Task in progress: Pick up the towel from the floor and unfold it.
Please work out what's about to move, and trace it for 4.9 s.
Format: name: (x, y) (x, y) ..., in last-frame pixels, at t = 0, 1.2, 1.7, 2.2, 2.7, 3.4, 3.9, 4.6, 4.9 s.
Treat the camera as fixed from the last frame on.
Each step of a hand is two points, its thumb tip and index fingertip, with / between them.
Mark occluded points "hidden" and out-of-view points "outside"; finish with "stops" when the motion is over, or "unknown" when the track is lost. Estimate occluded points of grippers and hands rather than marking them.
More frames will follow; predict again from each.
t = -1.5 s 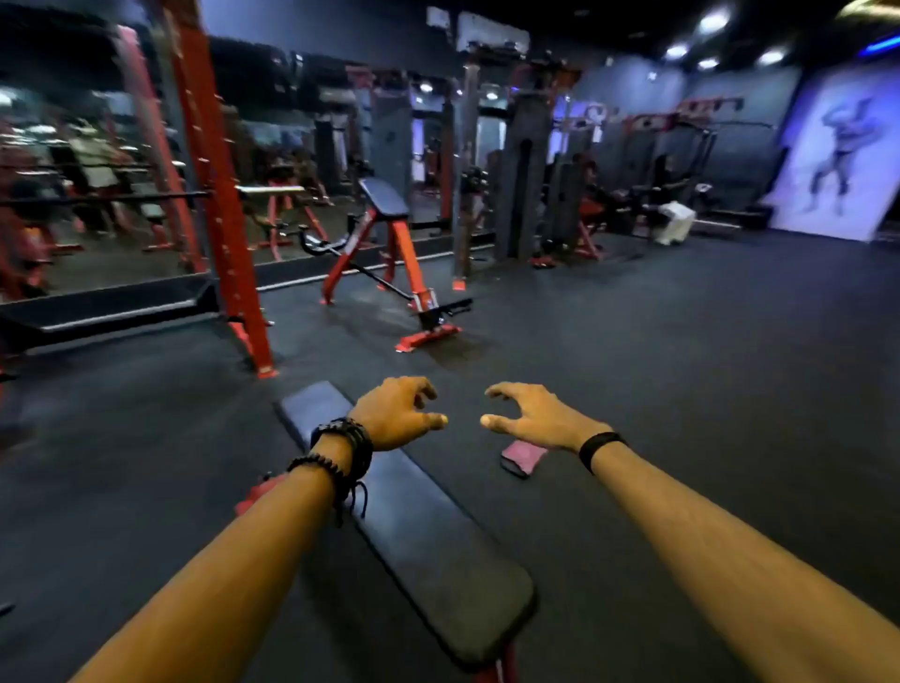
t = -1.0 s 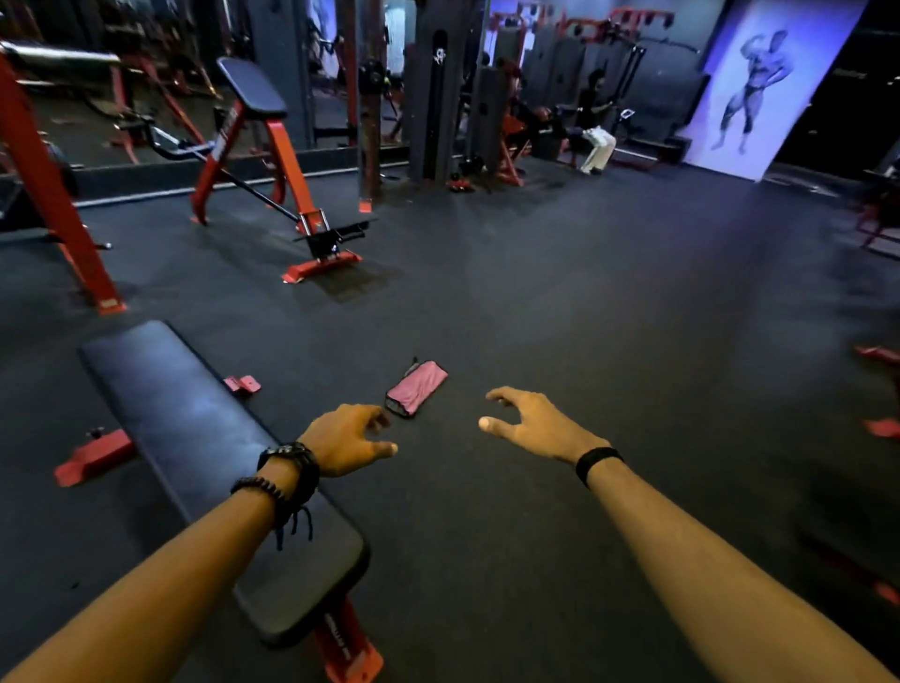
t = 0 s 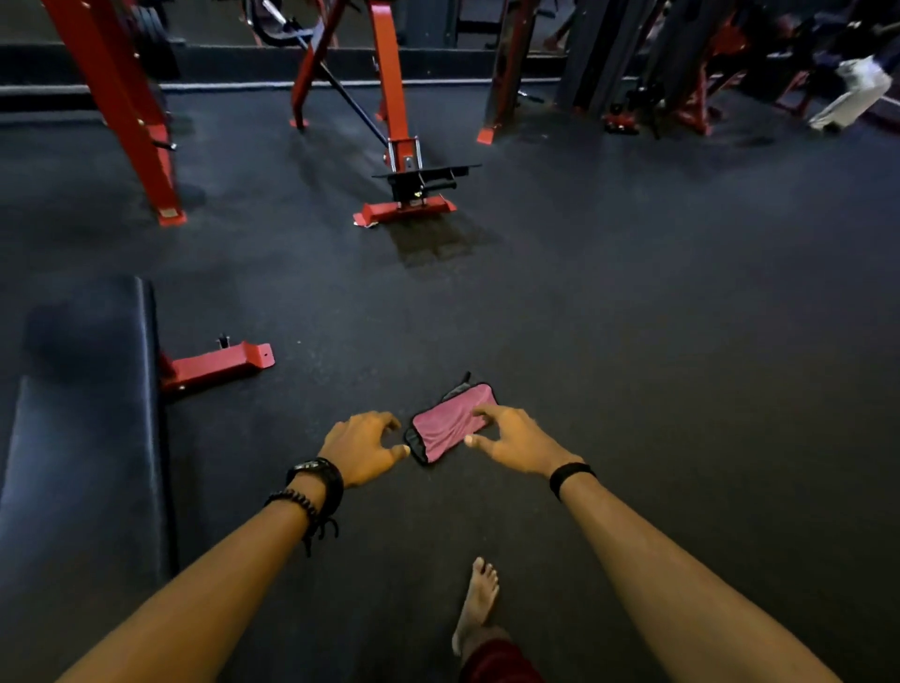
pink and grey towel: (451, 421) (457, 421) (446, 375) (420, 176) (411, 64) (435, 51) (410, 47) (405, 75) outside
left hand: (409, 445)/(397, 426) (432, 416)/(423, 402) (430, 376)/(428, 379) (400, 135)/(396, 142) outside (378, 19)/outside outside (349, 22)/outside outside
right hand: (462, 437)/(472, 410) (472, 397)/(463, 388) (472, 357)/(469, 357) (408, 130)/(406, 131) outside outside outside (424, 17)/(413, 10) outside

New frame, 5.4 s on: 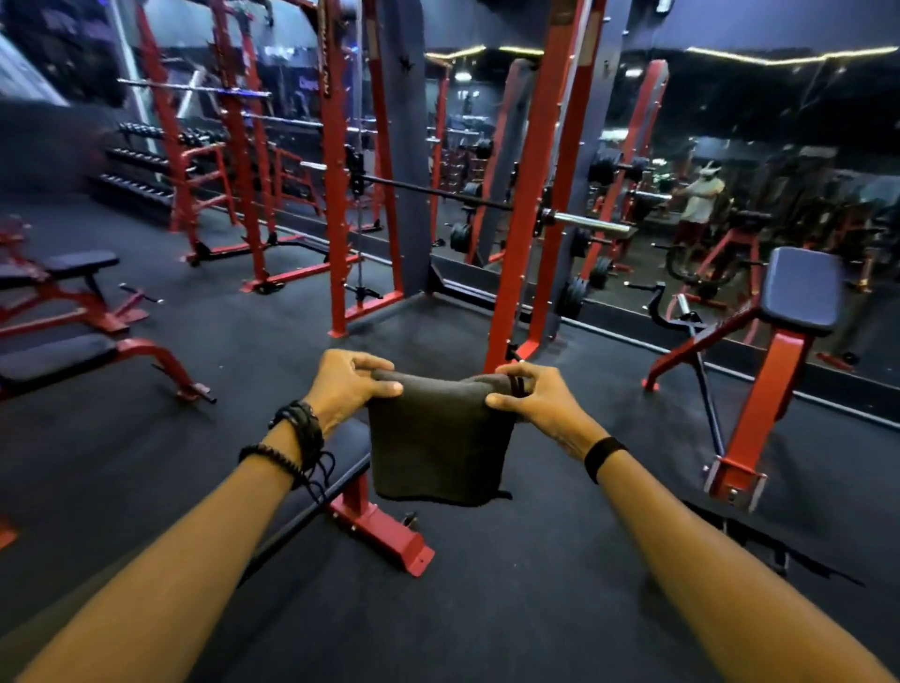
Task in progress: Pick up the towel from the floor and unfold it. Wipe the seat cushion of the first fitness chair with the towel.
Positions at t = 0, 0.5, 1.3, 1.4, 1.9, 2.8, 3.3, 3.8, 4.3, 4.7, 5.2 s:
pink and grey towel: (440, 438) (293, 463) (18, 591) (24, 589) outside outside outside outside outside outside outside
left hand: (398, 395)/(391, 375) (241, 422)/(239, 400) outside outside outside outside outside outside outside outside outside
right hand: (486, 401)/(493, 374) (349, 410)/(360, 405) (67, 510)/(67, 508) (61, 517)/(57, 517) outside outside outside outside outside outside outside

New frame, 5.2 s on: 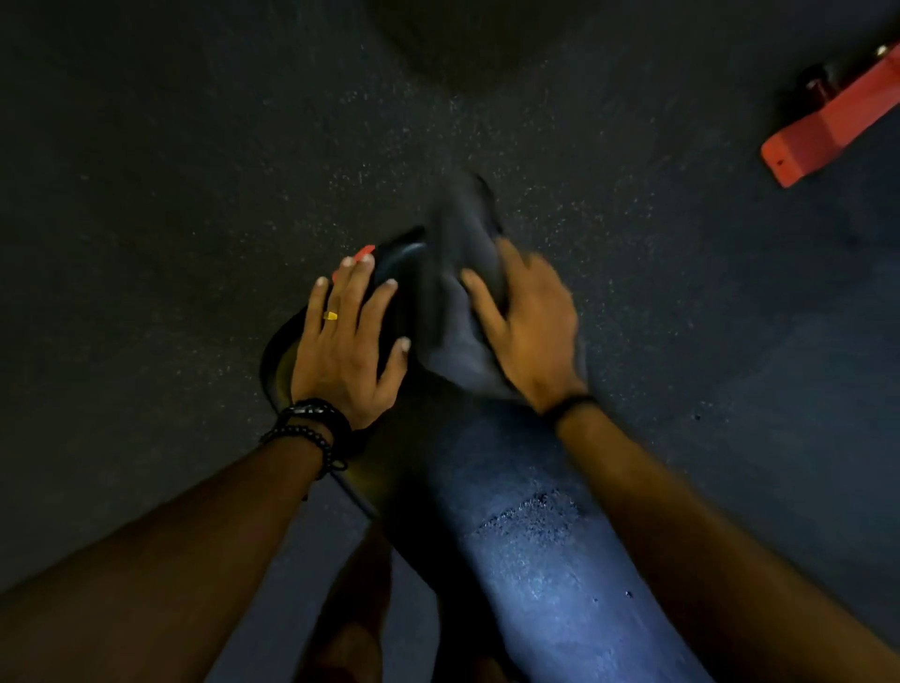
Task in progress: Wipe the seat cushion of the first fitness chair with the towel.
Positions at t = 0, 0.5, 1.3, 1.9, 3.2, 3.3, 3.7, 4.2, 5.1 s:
pink and grey towel: (478, 299) (430, 266) (483, 424) (589, 437) (529, 368) (579, 437) (621, 516) (623, 549) outside
left hand: (402, 337)/(385, 280) (384, 325)/(332, 264) (333, 408)/(315, 332) (466, 390)/(488, 338) (469, 398)/(482, 333) (469, 395)/(481, 333) (467, 396)/(483, 335) (469, 398)/(485, 338) (616, 570)/(662, 562)
right hand: (469, 278)/(489, 249) (334, 221)/(374, 225) (447, 401)/(469, 360) (591, 392)/(614, 387) (494, 324)/(538, 297) (559, 413)/(588, 382) (616, 464)/(633, 475) (653, 514)/(659, 537) outside

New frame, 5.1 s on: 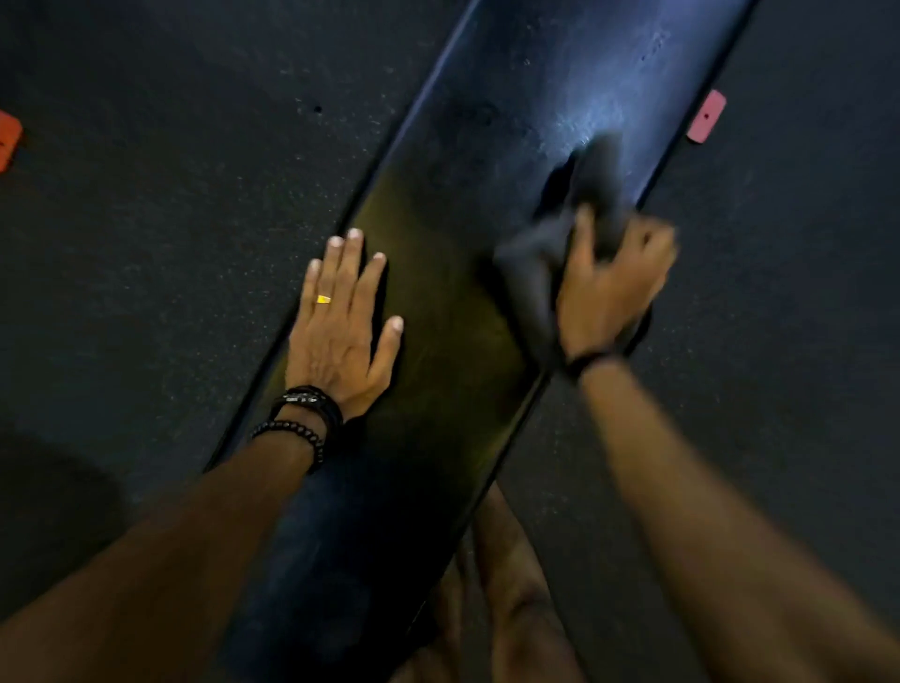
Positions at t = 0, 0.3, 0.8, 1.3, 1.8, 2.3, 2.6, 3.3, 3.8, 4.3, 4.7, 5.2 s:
pink and grey towel: (570, 260) (505, 388) (587, 241) (625, 169) (567, 141) (548, 120) (385, 161) (400, 99) (487, 160) (505, 314) (672, 15) (723, 9)
left hand: (397, 312)/(374, 253) (394, 313)/(371, 253) (390, 313)/(367, 253) (391, 314)/(368, 254) (392, 317)/(372, 256) (393, 317)/(375, 257) (392, 316)/(373, 262) (391, 321)/(371, 265) (392, 322)/(370, 274) (409, 211)/(414, 152) (506, 145)/(507, 80) (502, 146)/(506, 79)
right hand: (588, 210)/(616, 215) (507, 371)/(536, 366) (608, 209)/(645, 208) (646, 117)/(677, 136) (563, 76)/(601, 93) (524, 82)/(562, 80) (325, 206)/(332, 167) (352, 78)/(393, 85) (462, 186)/(464, 145) (472, 339)/(482, 285) (663, 20)/outside outside

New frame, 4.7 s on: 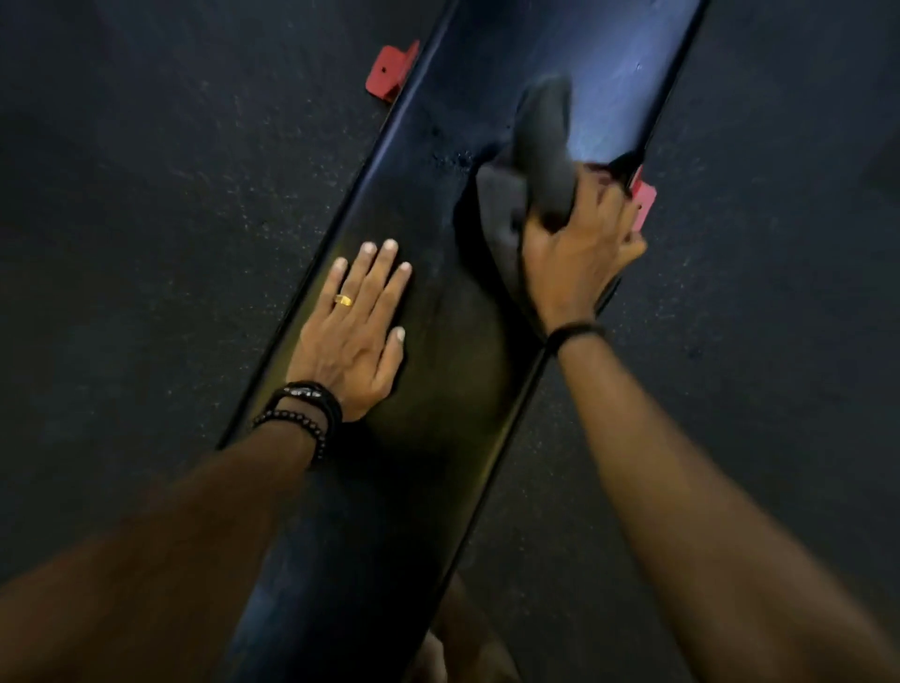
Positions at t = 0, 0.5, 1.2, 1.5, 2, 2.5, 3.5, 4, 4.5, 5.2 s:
pink and grey towel: (546, 204) (598, 188) (638, 173) (491, 462) (519, 247) (468, 53) (643, 86) (586, 238) (522, 321) (553, 78)
right hand: (534, 214)/(569, 182) (608, 176)/(640, 168) (657, 144)/(674, 154) (498, 458)/(532, 436) (496, 271)/(532, 239) (434, 30)/(475, 30) (646, 68)/(690, 77) (587, 207)/(624, 213) (511, 328)/(549, 314) (532, 65)/(569, 69)

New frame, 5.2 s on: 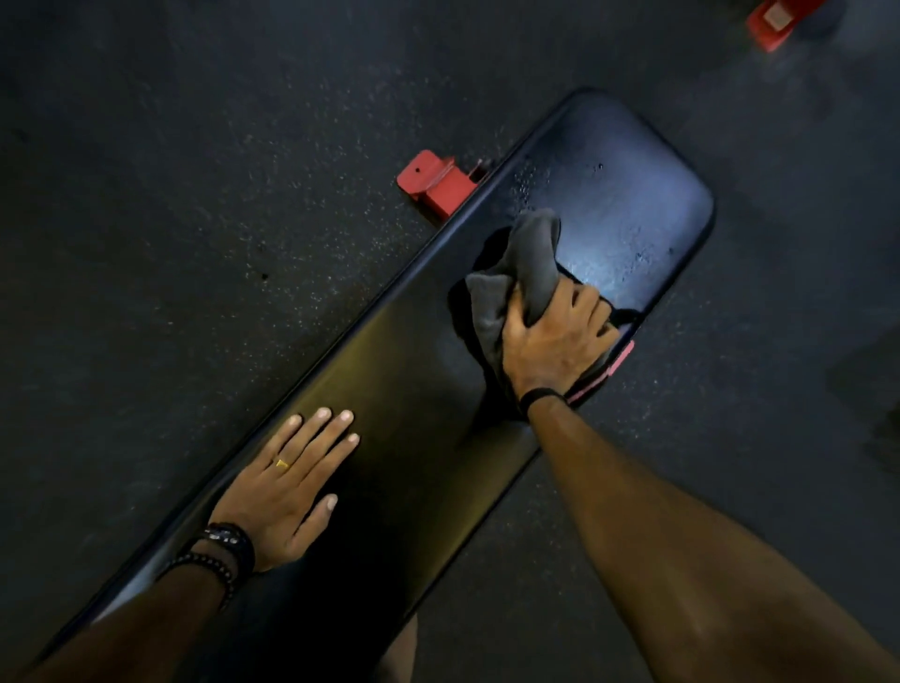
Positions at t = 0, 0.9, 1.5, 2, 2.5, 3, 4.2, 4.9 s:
pink and grey towel: (537, 303) (464, 297) (420, 232) (515, 143) (630, 89) (699, 163) (665, 140) (627, 118)
left hand: (333, 490)/(352, 427) (423, 371)/(397, 319) (429, 369)/(409, 313) (506, 293)/(504, 255) (506, 289)/(506, 247) stops
right hand: (521, 290)/(554, 297) (421, 312)/(456, 276) (378, 252)/(396, 222) (471, 166)/(485, 137) (627, 90)/(638, 76) (706, 137)/(706, 166) (657, 127)/(692, 131) (611, 114)/(642, 114)

